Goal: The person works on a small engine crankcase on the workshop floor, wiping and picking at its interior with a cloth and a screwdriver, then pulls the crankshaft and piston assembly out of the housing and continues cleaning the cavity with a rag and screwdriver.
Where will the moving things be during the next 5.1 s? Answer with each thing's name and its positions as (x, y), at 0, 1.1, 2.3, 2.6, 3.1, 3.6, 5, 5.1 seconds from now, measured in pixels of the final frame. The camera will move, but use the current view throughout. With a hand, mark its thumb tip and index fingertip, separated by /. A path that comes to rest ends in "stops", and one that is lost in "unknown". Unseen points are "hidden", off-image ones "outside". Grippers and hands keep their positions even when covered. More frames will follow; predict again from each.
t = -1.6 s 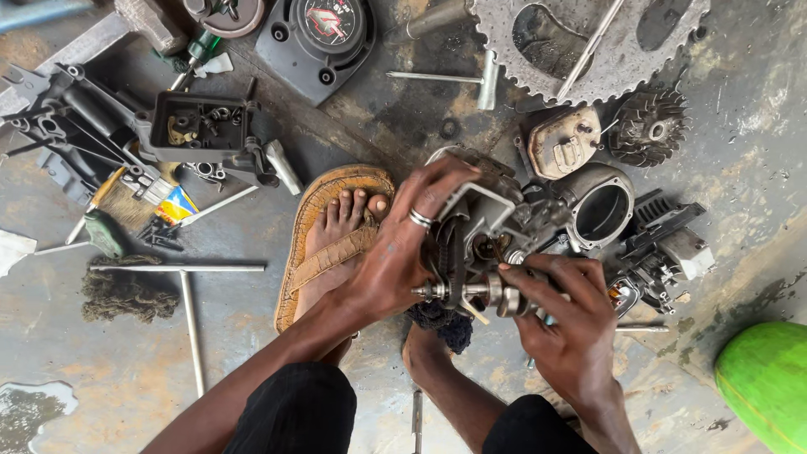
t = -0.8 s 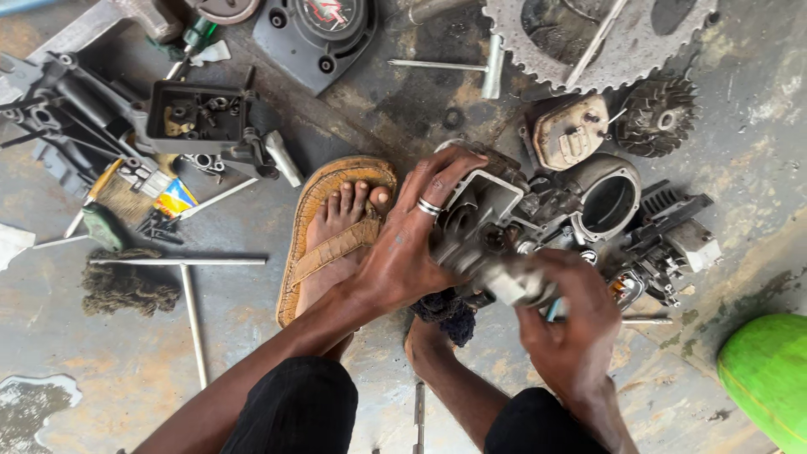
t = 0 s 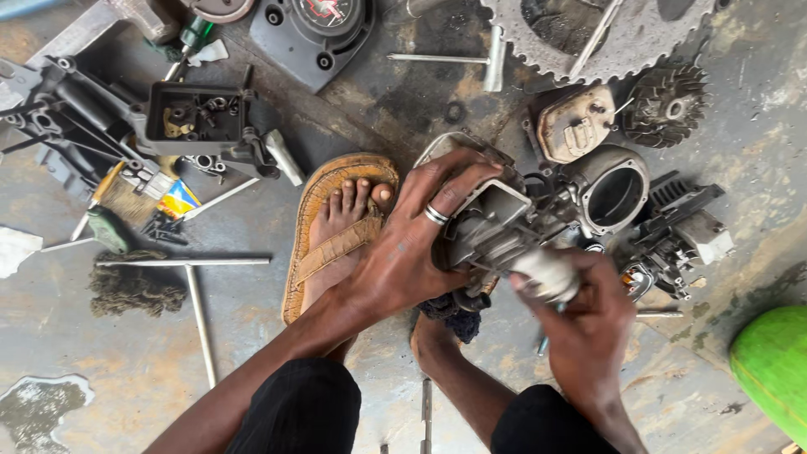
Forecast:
grey metal engine crankcase: (479, 208) (475, 204) (471, 212) (470, 204) (464, 202) (457, 204) (464, 194) (464, 194)
crankshaft and piston assembly: (523, 262) (495, 271) (474, 282) (495, 247) (482, 274) (598, 276) (564, 359) (563, 353)
black toothed timing belt: hidden (465, 236) (456, 258) (458, 230) (455, 249) (536, 235) (524, 313) (529, 307)
left hand: (485, 277)/(491, 164) (481, 277)/(481, 157) (466, 273)/(497, 170) (464, 269)/(495, 160) (462, 268)/(485, 159) (447, 259)/(470, 141) (536, 373)/(591, 309) (525, 359)/(577, 303)
right hand: (523, 284)/(549, 256) (513, 287)/(528, 262) (513, 294)/(491, 249) (499, 276)/(495, 250) (499, 291)/(491, 259) (560, 309)/(571, 273) (547, 394)/(543, 334) (542, 394)/(536, 337)

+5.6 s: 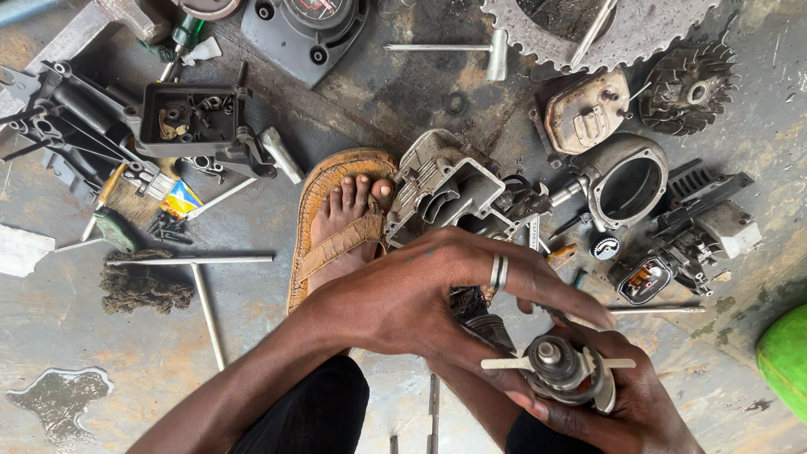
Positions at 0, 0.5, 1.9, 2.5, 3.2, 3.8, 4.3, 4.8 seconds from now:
crankshaft and piston assembly: (560, 366) (560, 369) (551, 371) (554, 378) (556, 377) (559, 383) (551, 380) (548, 380)
black toothed timing belt: (517, 322) (509, 317) (521, 283) (519, 283) (520, 284) (515, 284) (508, 283) (505, 282)
left hand: (506, 390)/(577, 317) (509, 362)/(547, 329) (487, 408)/(502, 351) (447, 422)/(525, 345) (490, 421)/(512, 335) (455, 436)/(527, 346) (455, 427)/(494, 354) (428, 427)/(496, 357)
right hand: (547, 403)/(542, 341) (540, 406)/(534, 345) (525, 394)/(529, 355) (532, 394)/(540, 343) (537, 401)/(551, 344) (528, 396)/(532, 352) (515, 396)/(521, 355) (514, 392)/(516, 355)

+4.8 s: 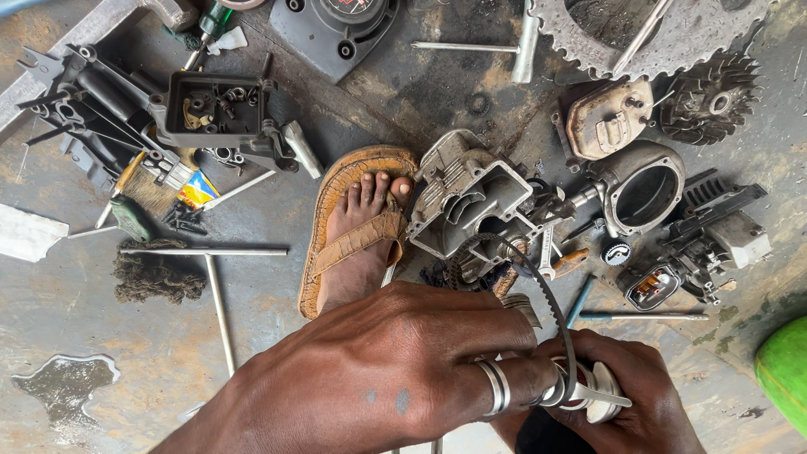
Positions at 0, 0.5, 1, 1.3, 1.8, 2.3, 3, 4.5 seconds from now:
crankshaft and piston assembly: (574, 386) (576, 384) (562, 378) (560, 356) (564, 326) (560, 331) (574, 349) (560, 317)
black toothed timing belt: (541, 290) (541, 289) (534, 349) (486, 350) (481, 336) (493, 315) (437, 241) (434, 232)
left hand: (486, 435)/(553, 369) (506, 421)/(567, 356) (498, 406)/(565, 330) (475, 377)/(525, 270) (447, 365)/(440, 309) (478, 372)/(482, 344) (450, 281)/(417, 290) (440, 247)/(450, 181)
right hand: (539, 397)/(540, 360) (538, 398)/(543, 358) (540, 395)/(546, 348) (540, 385)/(547, 350) (545, 358)/(561, 326) (541, 358)/(552, 319) (561, 374)/(568, 332) (557, 311)/(553, 303)

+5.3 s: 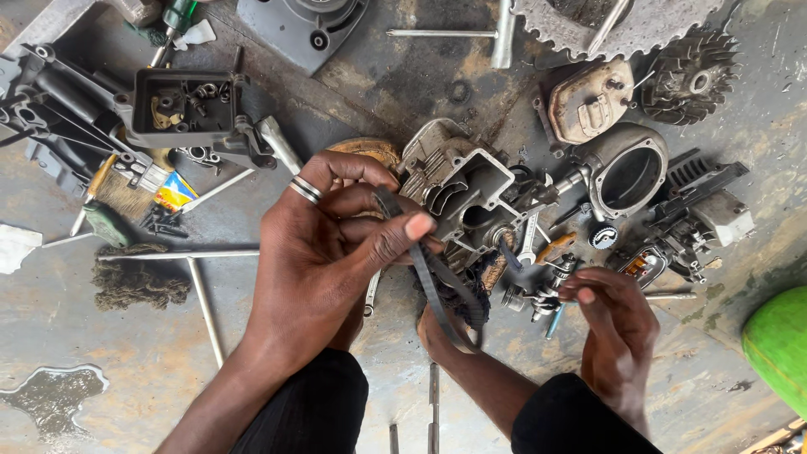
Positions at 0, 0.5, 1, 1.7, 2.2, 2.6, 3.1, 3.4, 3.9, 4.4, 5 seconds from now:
black toothed timing belt: (429, 267) (455, 260) (480, 256) (487, 279) (519, 303) (511, 315) (505, 317) (501, 315) (499, 315) stops
left hand: (413, 231)/(387, 187) (420, 233)/(389, 199) (426, 255)/(428, 223) (411, 268)/(424, 264) (410, 299)/(466, 257) (480, 337)/(509, 304) (454, 345)/(477, 315) (452, 339)/(470, 306) stops
right hand: (583, 287)/(585, 266) (519, 340)/(523, 310) (556, 295)/(568, 268) (578, 301)/(597, 282) (570, 311)/(589, 300) (536, 320)/(557, 304) (532, 323)/(555, 307) (536, 325)/(561, 305) (527, 323)/(557, 310) (524, 330)/(558, 319) (520, 333)/(555, 320)

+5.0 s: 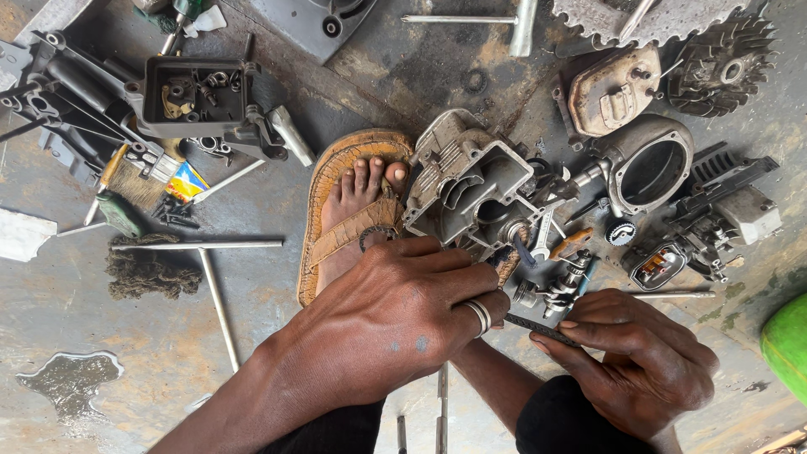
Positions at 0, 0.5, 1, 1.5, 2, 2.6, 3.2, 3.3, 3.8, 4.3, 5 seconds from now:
black toothed timing belt: (511, 318) (512, 313) (522, 313) (553, 292) (676, 217) (717, 213) (663, 171) stops
dark blue rag: (463, 299) (463, 299) (463, 299) (463, 299) (463, 299) (463, 299) (463, 299) (463, 299) (444, 297) (550, 310) (603, 264)
left hand: (465, 338)/(487, 310) (453, 332)/(477, 301) (451, 331)/(484, 296) (451, 316)/(471, 291) (434, 253)/(420, 244) (368, 233)/(349, 222) (265, 240)/(258, 227) (253, 249)/(248, 232) (257, 249)/(252, 232) (368, 284)/(367, 240) (441, 275)/(514, 162)
right hand: (537, 334)/(574, 322) (548, 327)/(584, 323) (579, 326)/(602, 318) (650, 295)/(655, 291) (703, 274)/(707, 278) (749, 259)/(769, 248) (651, 249)/(668, 229) (637, 253)/(646, 235) (454, 322)/(460, 290) (575, 326)/(590, 291) (601, 278)/(615, 251)

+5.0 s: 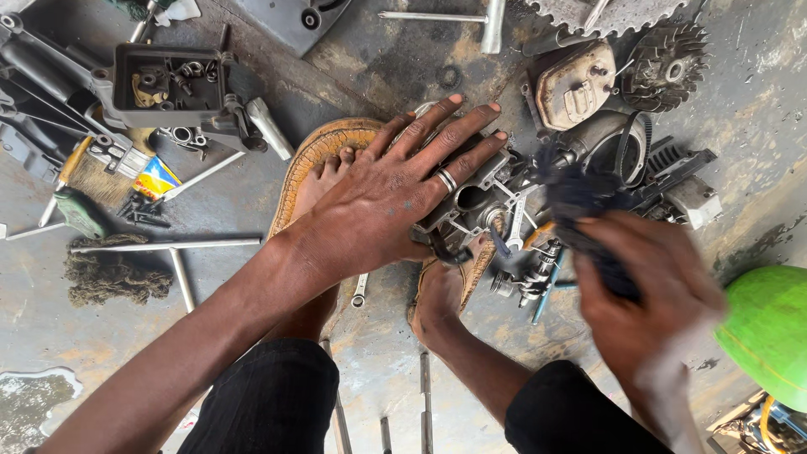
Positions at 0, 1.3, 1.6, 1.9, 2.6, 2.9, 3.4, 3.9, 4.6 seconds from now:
dark blue rag: (588, 218) (502, 197) (498, 195) (602, 241) (495, 195) (506, 195) stops
left hand: (432, 252)/(501, 135) (412, 232)/(499, 139) (415, 224)/(498, 137) (417, 230)/(498, 133) (426, 221)/(501, 133) (422, 227)/(500, 133) (422, 230)/(503, 128) (426, 240)/(501, 130) (431, 212)/(502, 132)
right hand: (582, 243)/(594, 213) (505, 241)/(490, 219) (498, 248)/(485, 227) (640, 239)/(636, 226) (489, 238)/(479, 209) (475, 253)/(476, 192) (476, 262)/(469, 201) (469, 260)/(466, 192) (475, 258)/(470, 194)

